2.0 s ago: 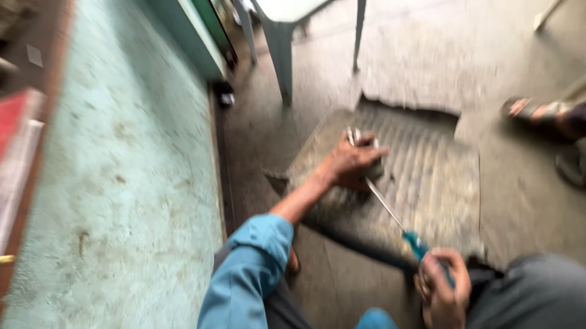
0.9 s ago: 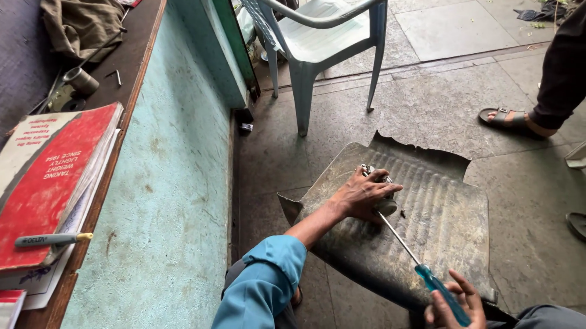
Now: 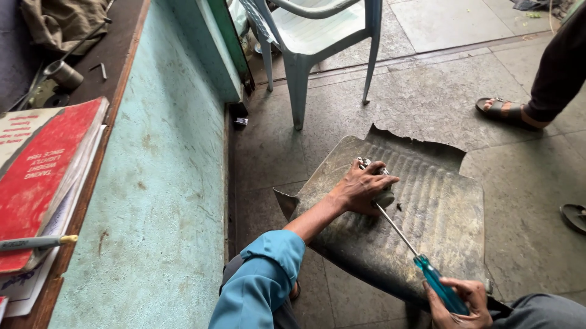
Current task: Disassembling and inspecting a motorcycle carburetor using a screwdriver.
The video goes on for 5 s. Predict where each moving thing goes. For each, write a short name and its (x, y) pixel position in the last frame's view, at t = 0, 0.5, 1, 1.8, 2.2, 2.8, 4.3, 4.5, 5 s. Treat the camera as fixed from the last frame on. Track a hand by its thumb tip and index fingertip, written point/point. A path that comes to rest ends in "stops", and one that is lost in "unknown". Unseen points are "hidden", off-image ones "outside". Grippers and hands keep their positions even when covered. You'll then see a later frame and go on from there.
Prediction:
teal-handled screwdriver: (420, 260) (423, 260) (417, 262) (420, 260) (419, 259) (421, 254) (419, 255) (415, 256) (402, 253)
metal carburetor body: (375, 176) (374, 180) (375, 178) (377, 174) (377, 174) (374, 171) (373, 167) (369, 166) (368, 164)
round metal cap with brass-colored interior: (385, 197) (387, 200) (386, 200) (388, 198) (388, 197) (387, 195) (387, 189) (390, 195) (397, 208)
left hand: (381, 218)/(397, 178) (375, 219)/(404, 178) (377, 210)/(391, 192) (369, 204)/(381, 195) (368, 202)/(378, 194) (367, 200)/(376, 193) (369, 195)/(381, 186) (370, 187)/(391, 190) (368, 187)/(385, 185)
right hand: (430, 281)/(445, 279) (432, 283)/(451, 278) (430, 283)/(440, 276) (431, 285)/(440, 286) (429, 284)/(439, 283) (436, 275)/(446, 269) (425, 278)/(434, 278) (432, 277)/(436, 264) (433, 271)/(429, 267)

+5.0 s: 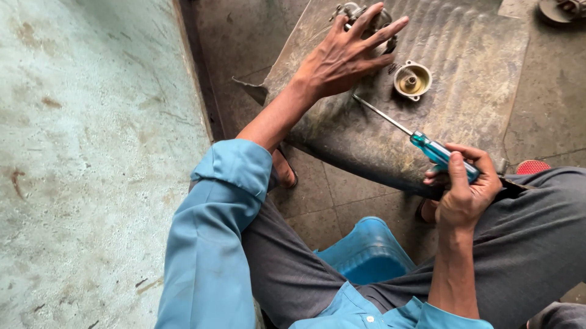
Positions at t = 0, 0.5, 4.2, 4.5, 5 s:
teal-handled screwdriver: (417, 138) (391, 136) (375, 129) stops
metal carburetor body: (366, 26) (367, 37) hidden (360, 6) (361, 9)
round metal cap with brass-colored interior: (412, 80) (412, 80) (441, 37) (437, 49) (425, 39)
left hand: (368, 62)/(391, 53) (368, 33)/(409, 10) (371, 2)/outside (343, 20)/outside (374, 26)/outside
right hand: (457, 153)/(451, 149) (411, 163)/(422, 146) (435, 45)/(444, 21) (430, 69)/(441, 16) (390, 35)/(391, 23)

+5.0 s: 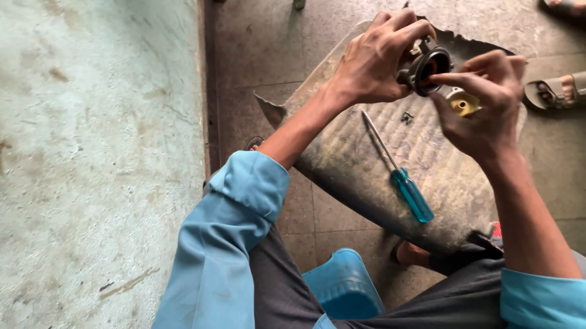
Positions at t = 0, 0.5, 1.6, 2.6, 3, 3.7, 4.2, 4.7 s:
metal carburetor body: (417, 62) (418, 72) (422, 84) (413, 92) (410, 97) (414, 100) (404, 100) (409, 94)
throttle slide with black rubber diaphragm: (432, 72) (434, 81) (433, 95) (425, 106) (423, 114) (422, 115) (491, 120) (519, 116)
left hand: (423, 80)/(429, 38) (421, 86)/(435, 45) (413, 87)/(439, 54) (405, 101)/(428, 67) (400, 108)/(427, 72) (407, 110)/(433, 67) (392, 103)/(412, 76) (398, 109)/(416, 68)
right hand: (436, 93)/(441, 83) (431, 96)/(437, 91) (448, 90)/(462, 79) (460, 96)/(460, 98) (445, 98)/(455, 98) (438, 104)/(443, 88) (506, 115)/(505, 103) (533, 123)/(531, 112)

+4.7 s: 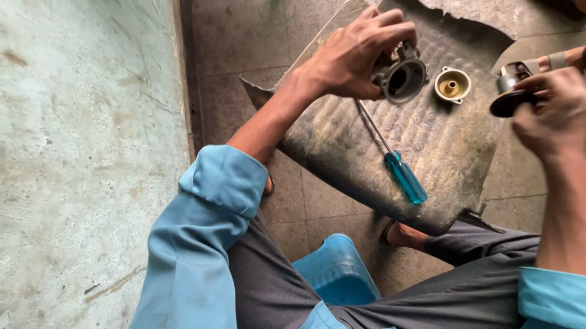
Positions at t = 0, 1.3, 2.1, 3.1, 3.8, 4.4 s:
metal carburetor body: (399, 73) (410, 80) (401, 73) (397, 84) (416, 96) (332, 155)
throttle slide with black rubber diaphragm: (515, 91) (469, 101) stops
left hand: (388, 90)/(407, 45) (405, 103)/(431, 48) (381, 34)/(429, 47) (378, 41)/(429, 61) (395, 50)/(435, 59) (309, 132)/(340, 130)
right hand: (527, 98)/(526, 86) (451, 134)/(509, 43) (442, 123)/(498, 51) (421, 150)/(446, 90) (391, 125)/(464, 59) (374, 211)/(411, 169)

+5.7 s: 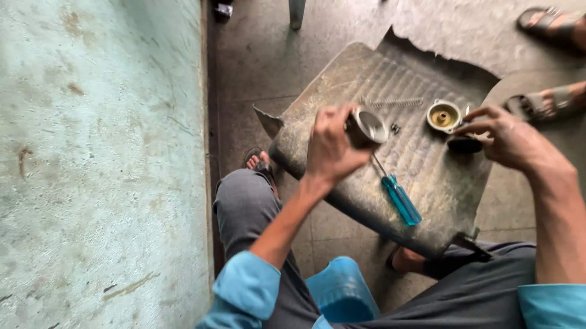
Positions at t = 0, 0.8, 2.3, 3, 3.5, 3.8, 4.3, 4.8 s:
metal carburetor body: (363, 128) (376, 75) (333, 89) stops
throttle slide with black rubber diaphragm: (465, 141) (490, 149) (393, 212) (381, 203) (382, 206) (407, 229) (389, 213) (386, 223)
left hand: (377, 138)/(356, 106) (368, 97)/(369, 62) (373, 212)/(378, 192) (358, 199)/(361, 182) (361, 203)/(359, 190) (350, 198)/(364, 157) (364, 206)/(369, 171) (370, 209)/(378, 177)
right hand: (493, 143)/(454, 133) (479, 157)/(479, 138) (397, 232)/(401, 208) (391, 224)/(388, 214) (394, 228)/(392, 218) (393, 222)/(402, 199) (398, 214)/(394, 198) (401, 218)/(401, 209)

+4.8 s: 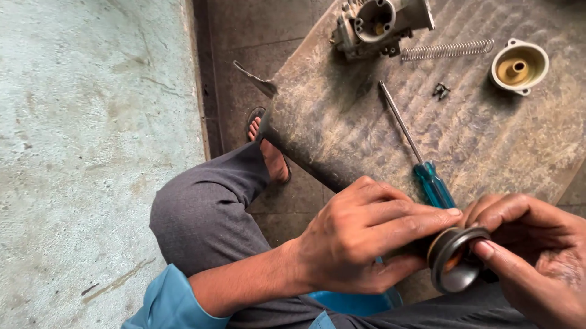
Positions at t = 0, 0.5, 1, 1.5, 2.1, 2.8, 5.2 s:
throttle slide with black rubber diaphragm: (456, 258) (453, 260) (446, 253) (446, 245) (445, 234) (433, 230) (440, 274)
left hand: (435, 263)/(458, 221) (430, 248)/(463, 222) (427, 239)/(461, 214) (420, 237)/(455, 210) (415, 223)/(437, 195) (419, 251)/(423, 201) (407, 272)/(435, 278)
right hand: (479, 242)/(482, 231) (490, 252)/(495, 236) (483, 243)/(477, 230) (512, 228)/(505, 216) (473, 238)/(483, 230) (471, 284)/(458, 256) unknown

